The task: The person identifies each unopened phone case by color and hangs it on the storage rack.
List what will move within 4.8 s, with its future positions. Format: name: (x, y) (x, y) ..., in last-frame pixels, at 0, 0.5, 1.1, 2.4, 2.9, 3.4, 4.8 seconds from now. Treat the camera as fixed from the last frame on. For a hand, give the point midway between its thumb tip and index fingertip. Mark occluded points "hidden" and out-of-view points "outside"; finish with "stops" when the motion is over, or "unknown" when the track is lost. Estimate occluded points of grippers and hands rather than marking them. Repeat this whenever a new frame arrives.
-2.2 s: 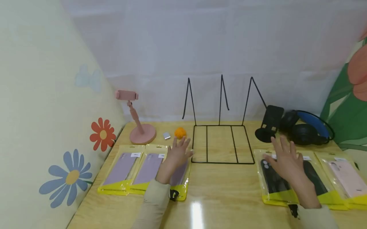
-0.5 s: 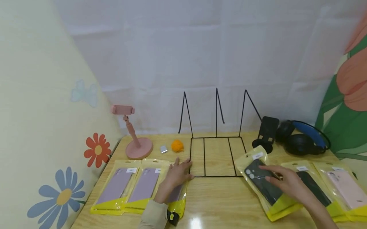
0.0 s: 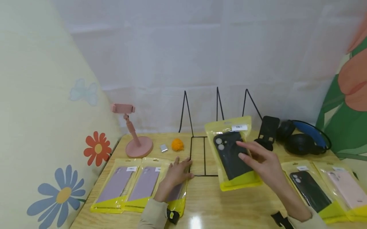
black phone case in yellow packet: (233, 154) (227, 147) (220, 121) (214, 106) stops
black phone case in yellow packet: (311, 190) (311, 190) (311, 190) (311, 190) (307, 193) (306, 193) (230, 152)
right hand: (226, 148) (220, 141) (212, 117) (289, 189) (288, 186) (285, 180) (220, 146)

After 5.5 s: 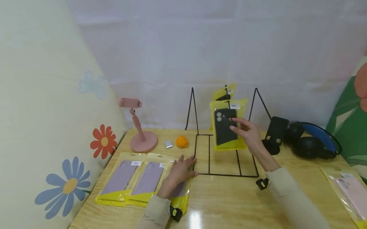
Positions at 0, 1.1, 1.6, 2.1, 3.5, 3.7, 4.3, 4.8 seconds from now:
black phone case in yellow packet: (228, 125) (224, 117) stops
pink phone case in yellow packet: (355, 197) hidden hidden (349, 194) (286, 165) (282, 160) (259, 121) (256, 119)

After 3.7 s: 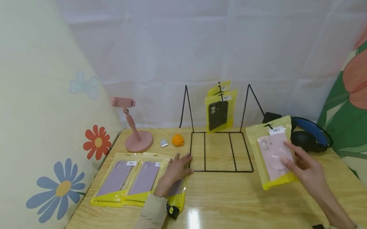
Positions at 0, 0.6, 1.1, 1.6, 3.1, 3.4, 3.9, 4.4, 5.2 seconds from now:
pink phone case in yellow packet: (275, 155) (252, 117) stops
purple phone case in yellow packet: (115, 179) (115, 179) (115, 179) (115, 179) hidden (115, 177) (135, 163) (175, 159) (176, 156)
right hand: (270, 149) (247, 118) (254, 127) (230, 162) (230, 166) stops

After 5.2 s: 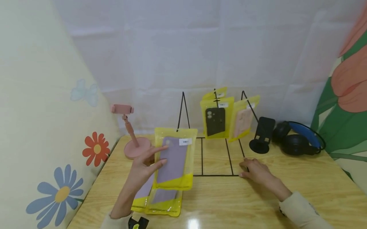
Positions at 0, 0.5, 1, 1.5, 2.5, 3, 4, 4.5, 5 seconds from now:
purple phone case in yellow packet: (173, 160) (177, 142) (182, 121) (184, 112) stops
purple phone case in yellow packet: (143, 186) (143, 186) (143, 186) (143, 186) (140, 185) (132, 178) (171, 162) (180, 138) (183, 126)
left hand: (155, 154) (159, 138) (164, 118) (162, 120) (133, 178) (122, 169) (155, 158) (163, 138) (166, 125)

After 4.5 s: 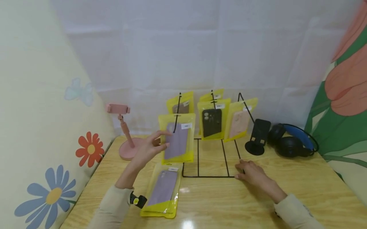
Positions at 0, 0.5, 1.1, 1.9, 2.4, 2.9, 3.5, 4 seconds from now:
purple phone case in yellow packet: (177, 139) (180, 126) (181, 122) stops
purple phone case in yellow packet: (163, 188) (163, 188) (163, 188) (155, 194) (153, 195) (158, 189) (171, 166) (173, 160)
left hand: (160, 139) (163, 126) (155, 156) (147, 183) (148, 182) (148, 171) (151, 158) (155, 151)

